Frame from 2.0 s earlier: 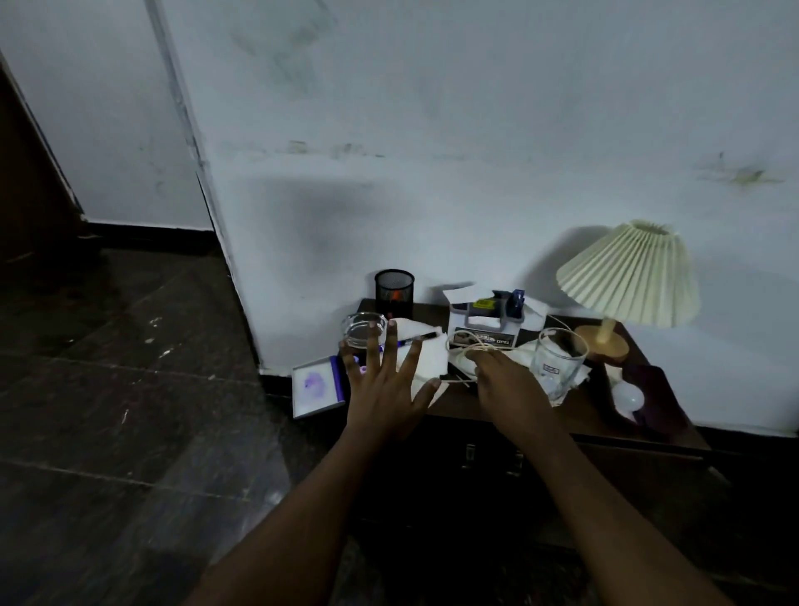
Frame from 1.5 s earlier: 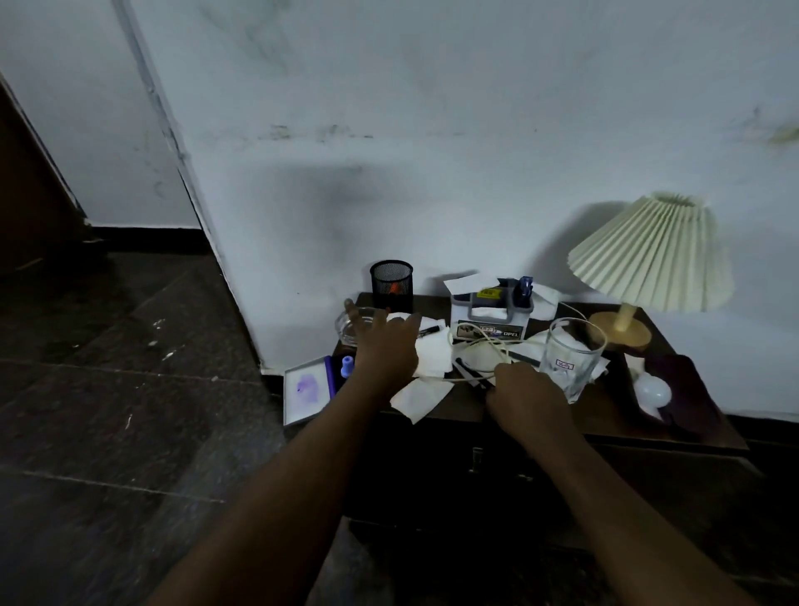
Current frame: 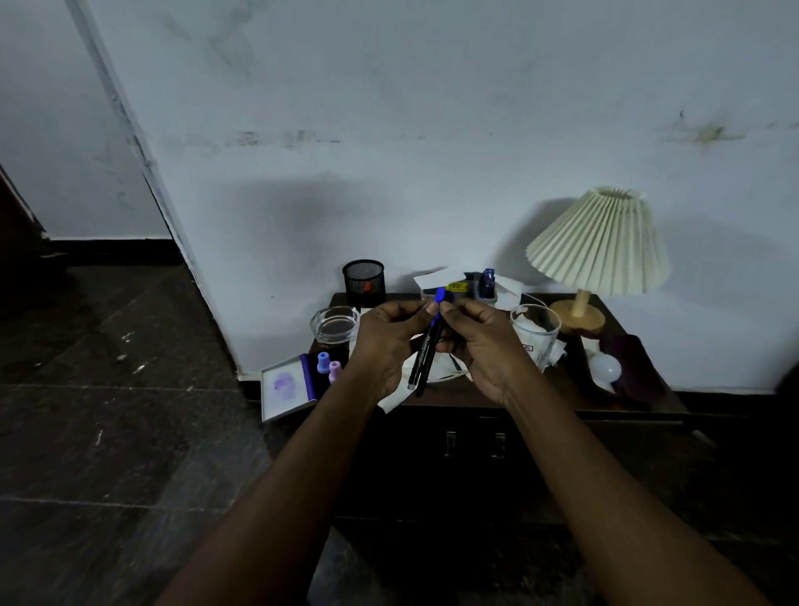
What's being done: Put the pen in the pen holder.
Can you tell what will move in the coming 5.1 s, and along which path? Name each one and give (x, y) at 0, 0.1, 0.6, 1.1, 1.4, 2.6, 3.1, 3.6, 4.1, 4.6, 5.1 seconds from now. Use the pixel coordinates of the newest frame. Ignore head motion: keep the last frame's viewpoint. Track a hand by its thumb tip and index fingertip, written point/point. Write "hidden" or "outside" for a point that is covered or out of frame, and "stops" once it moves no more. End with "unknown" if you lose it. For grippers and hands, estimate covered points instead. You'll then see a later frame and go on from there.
blue-capped pen: (429, 331) (430, 332) (428, 307) (399, 295) (394, 293) (263, 294) (259, 300) (280, 291) (376, 305) (406, 314) (404, 320)
black pen: (431, 352) (432, 353) (437, 309) (408, 301) (404, 300) (269, 288) (266, 296) (287, 287) (384, 302) (414, 306) (410, 318)
grey pen with white tip: (493, 348) (493, 348) (493, 348) (493, 348) (493, 348) (493, 348) (493, 348) (493, 348) (502, 350) (475, 319) (418, 330)
clear drinking glass: (534, 334) (534, 334) (534, 334) (535, 332) (609, 301) (317, 297) (321, 304) (324, 307) (337, 307) stops
left hand: (433, 308)/(437, 309) (435, 309)/(438, 311) (440, 319)/(446, 336) (415, 297)/(421, 314) (410, 297)/(419, 312) (275, 296)/(291, 302) (273, 302)/(289, 306) (296, 297)/(309, 304) (399, 321)/(394, 328) (424, 330)/(436, 339) (422, 329)/(433, 343)
right hand: (442, 308)/(431, 304) (443, 308)/(434, 305) (482, 278)/(478, 277) (518, 331)/(567, 269) (585, 298)/(654, 249) (306, 307)/(327, 263) (315, 315)/(331, 273) (325, 311)/(348, 272) (530, 358)/(535, 355) (495, 287)/(492, 292) (492, 296)/(484, 297)

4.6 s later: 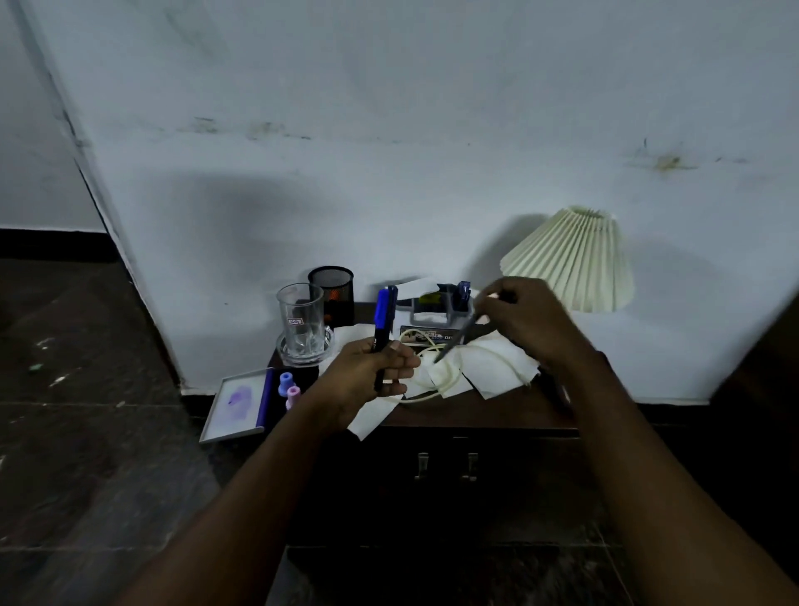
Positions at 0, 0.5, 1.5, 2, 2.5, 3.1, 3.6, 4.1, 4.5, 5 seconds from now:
blue-capped pen: (381, 327) (380, 333) (340, 309) (277, 298) (261, 298) (301, 298) (330, 307) (376, 332) (389, 342) (351, 257)
black pen: (390, 319) (387, 331) (346, 302) (284, 294) (268, 293) (307, 293) (338, 302) (383, 322) (396, 342) (354, 260)
grey pen with white tip: (458, 335) (393, 346) (356, 314) (296, 289) (284, 292) (319, 290) (335, 305) (388, 332) hidden hidden
blue sunglasses: (462, 296) (463, 295) (500, 354) (505, 361) (511, 369) stops
large white tissue: (347, 344) (347, 344) (347, 344) (347, 344) (347, 350) (387, 357) (384, 354) (362, 332) stops
left hand: (400, 345)/(412, 355) (398, 344)/(409, 359) (361, 320)/(376, 330) (305, 310)/(321, 320) (289, 318)/(304, 325) (324, 316)/(336, 323) (346, 325)/(361, 333) (387, 361)/(398, 364) (405, 364)/(407, 379) (361, 315)/(345, 307)
right hand: (477, 301)/(474, 306) (470, 310)/(462, 311) (513, 359)/(523, 351) (474, 351)/(468, 348) (376, 374)/(363, 366) (397, 379)/(392, 368) (367, 373)/(375, 361) (413, 324)/(410, 307) (383, 330)/(390, 326) (355, 235)/(364, 236)

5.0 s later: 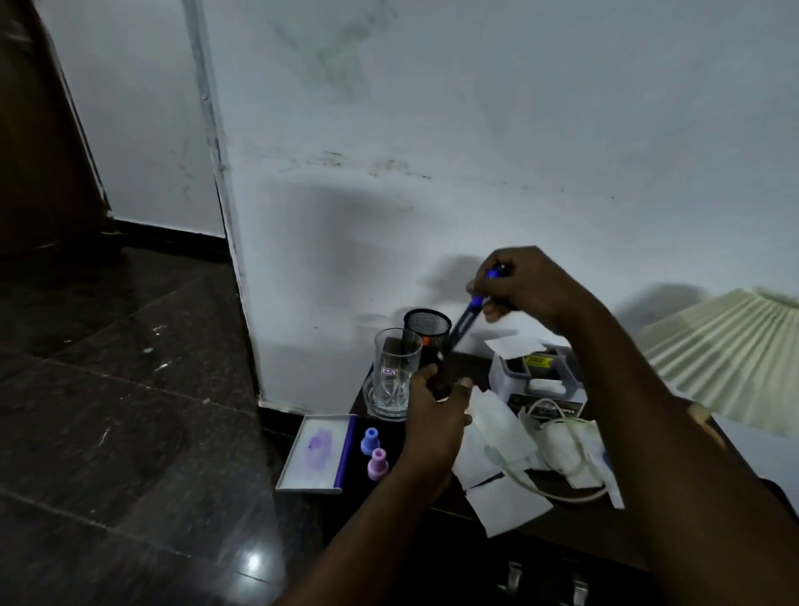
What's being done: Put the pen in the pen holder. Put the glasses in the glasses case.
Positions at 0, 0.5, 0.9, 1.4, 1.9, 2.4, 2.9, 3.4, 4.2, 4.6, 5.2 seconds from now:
blue-capped pen: (468, 317) (432, 309) (426, 316) (416, 319) stops
black pen: (472, 321) (437, 319) (433, 322) stops
black pen: hidden hidden hidden hidden hidden hidden hidden hidden (716, 479) (692, 470) (530, 332)
blue sunglasses: (639, 478) (639, 478) (639, 478) (639, 478) (639, 478) (639, 478) (639, 478) (614, 456) (594, 453) (596, 464) (578, 480)
maroon glasses case: (779, 539) (779, 539) (779, 539) (779, 539) (779, 539) (779, 539) (754, 527) outside (775, 526) stops
left hand: (464, 380)/(445, 365) (467, 399)/(475, 388) (470, 402)/(481, 396) (466, 401)/(474, 392) (489, 427)/(493, 421) (485, 457)/(483, 427) (628, 513)/(617, 479) (687, 543)/(652, 503) (655, 529)/(620, 505) (605, 501)/(586, 488) (502, 430)/(499, 412)
right hand: (471, 289)/(480, 290) (425, 303)/(436, 297) (420, 311)/(433, 303) (454, 279)/(455, 280) (601, 511)/(608, 521) (586, 516)/(595, 481) outside outside (689, 491)/(687, 490) (683, 483)/(676, 487) (549, 322)/(552, 318)

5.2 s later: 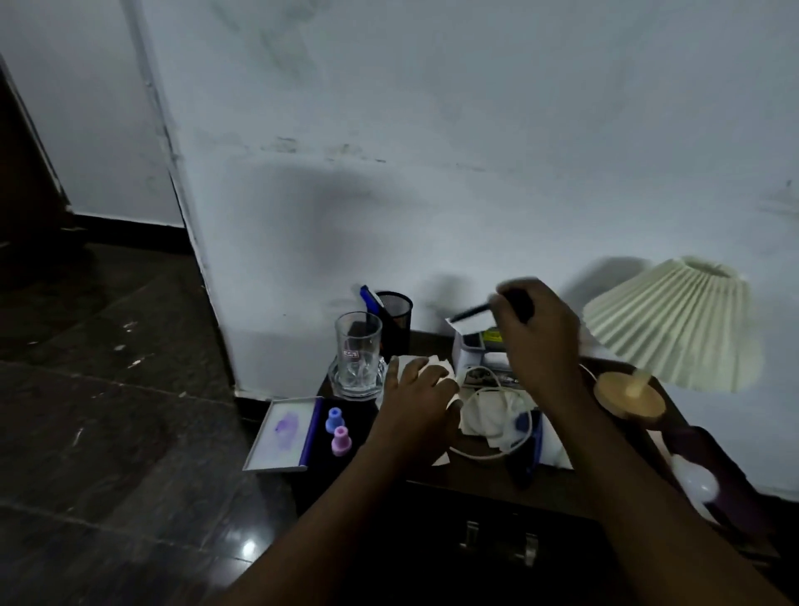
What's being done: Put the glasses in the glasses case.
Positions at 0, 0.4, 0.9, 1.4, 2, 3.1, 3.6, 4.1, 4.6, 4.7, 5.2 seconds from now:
black pen: (481, 309) (392, 301) (398, 296) stops
blue sunglasses: (528, 444) (528, 444) (528, 444) (528, 444) (528, 444) hidden (547, 440) (553, 412) (716, 455) (721, 470) (660, 468)
maroon glasses case: (714, 479) (714, 479) (714, 479) (714, 479) (714, 479) (720, 496) outside stops
white light bulb: (695, 481) (695, 481) (695, 481) (695, 481) (695, 481) (695, 481) (674, 468) (628, 455) (588, 443) stops
left hand: (457, 402)/(455, 386) (457, 407)/(458, 382) (450, 431)/(450, 410) (446, 445)/(450, 415) (451, 403)/(448, 392) (572, 457)/(553, 440) (541, 460)/(517, 446) (541, 429)/(516, 439) (715, 514)/(685, 494) (697, 509)/(676, 495) (653, 504)/(649, 513)
right hand: (494, 298)/(496, 295) (380, 279)/(386, 277) (371, 329)/(395, 297) (369, 322)/(412, 298) (531, 340)/(525, 329) (724, 488)/(742, 486) (666, 455)/(690, 479) (593, 421)/(602, 428) (703, 450)/(697, 454) (731, 454)/(719, 472) (685, 452)/(682, 459)

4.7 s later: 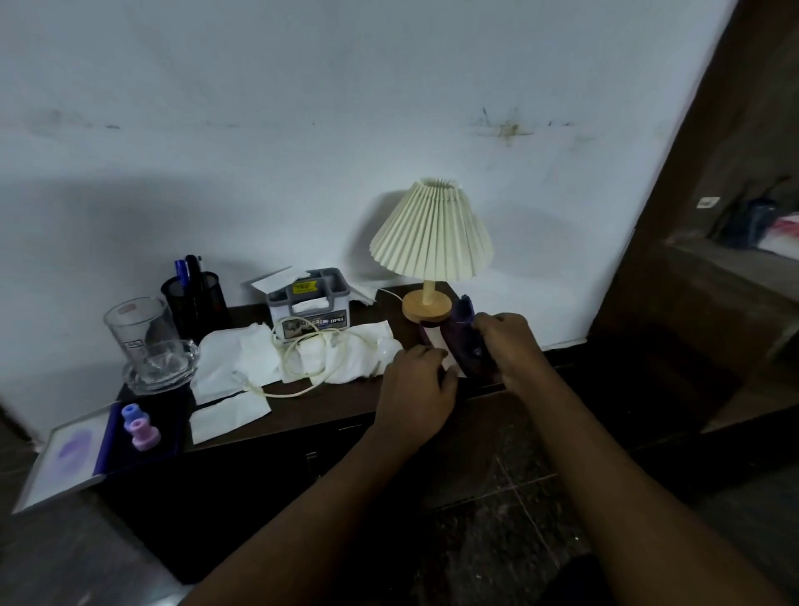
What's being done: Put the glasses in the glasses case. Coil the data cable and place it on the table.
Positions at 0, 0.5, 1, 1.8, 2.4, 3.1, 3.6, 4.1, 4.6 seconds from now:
blue sunglasses: (464, 331) (438, 348) (449, 350) (380, 349) hidden hidden hidden hidden hidden
maroon glasses case: (454, 350) (454, 350) (459, 338) (373, 343) (311, 354) (324, 349) (448, 332) (459, 342) (459, 342)
white light bulb: (391, 350) (391, 350) (391, 350) (391, 350) (391, 350) (391, 350) (391, 350) (390, 351) (414, 351)
left hand: (454, 365)/(446, 362) (437, 376)/(437, 384) (440, 369)/(444, 367) (336, 324)/(357, 322) (303, 319)/(306, 324) (324, 340)/(317, 332) (301, 334)/(311, 334) (217, 329)/(225, 326) (170, 357)/(176, 351)
right hand: (473, 318)/(472, 335) (456, 331)/(457, 337) (482, 347)/(498, 343) (408, 306)/(400, 311) (348, 321)/(345, 337) (342, 365)/(342, 329) (444, 350)/(483, 333) (384, 348)/(392, 324) (416, 357)/(418, 345)

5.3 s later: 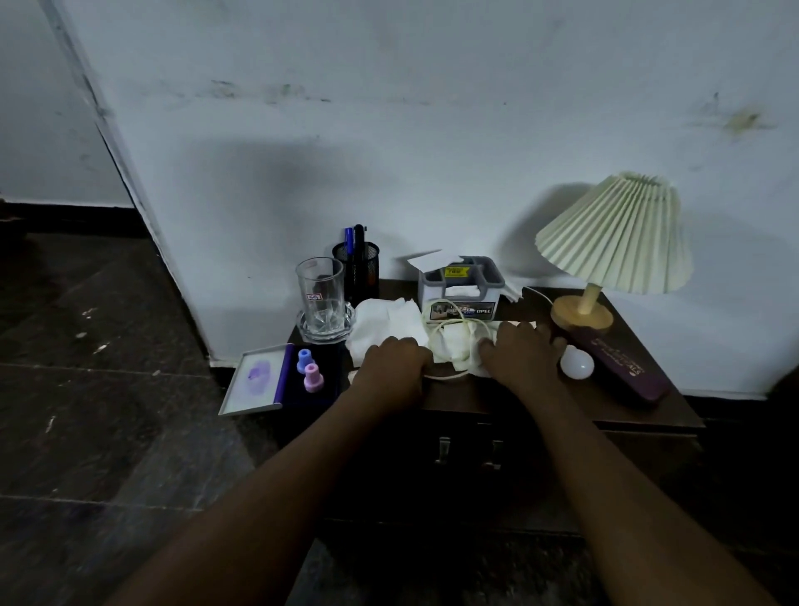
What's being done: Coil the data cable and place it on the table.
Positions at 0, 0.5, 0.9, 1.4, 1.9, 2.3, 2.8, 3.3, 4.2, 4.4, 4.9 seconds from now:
white data cable: (454, 339) (450, 338) (477, 329) (501, 296) (506, 314) (467, 322) (430, 309) (441, 286) (319, 340) (324, 334) (512, 343)
left hand: (415, 372)/(421, 369) (396, 370)/(404, 348) (385, 368)/(391, 348) (391, 362)/(402, 349) (400, 348)/(400, 336) (486, 307)/(476, 301) (447, 307)/(457, 292) (458, 298)/(441, 263) (286, 348)/(294, 339) (290, 338)/(298, 329) (449, 342)/(461, 337)
right hand: (485, 338)/(500, 343) (499, 337)/(505, 335) (518, 304)/(509, 302) (506, 298)/(508, 290) (498, 301)/(503, 297) (463, 319)/(448, 311) (457, 307)/(450, 297) (483, 274)/(480, 265) (364, 328)/(354, 329) (366, 323)/(357, 324) (470, 314)/(460, 311)

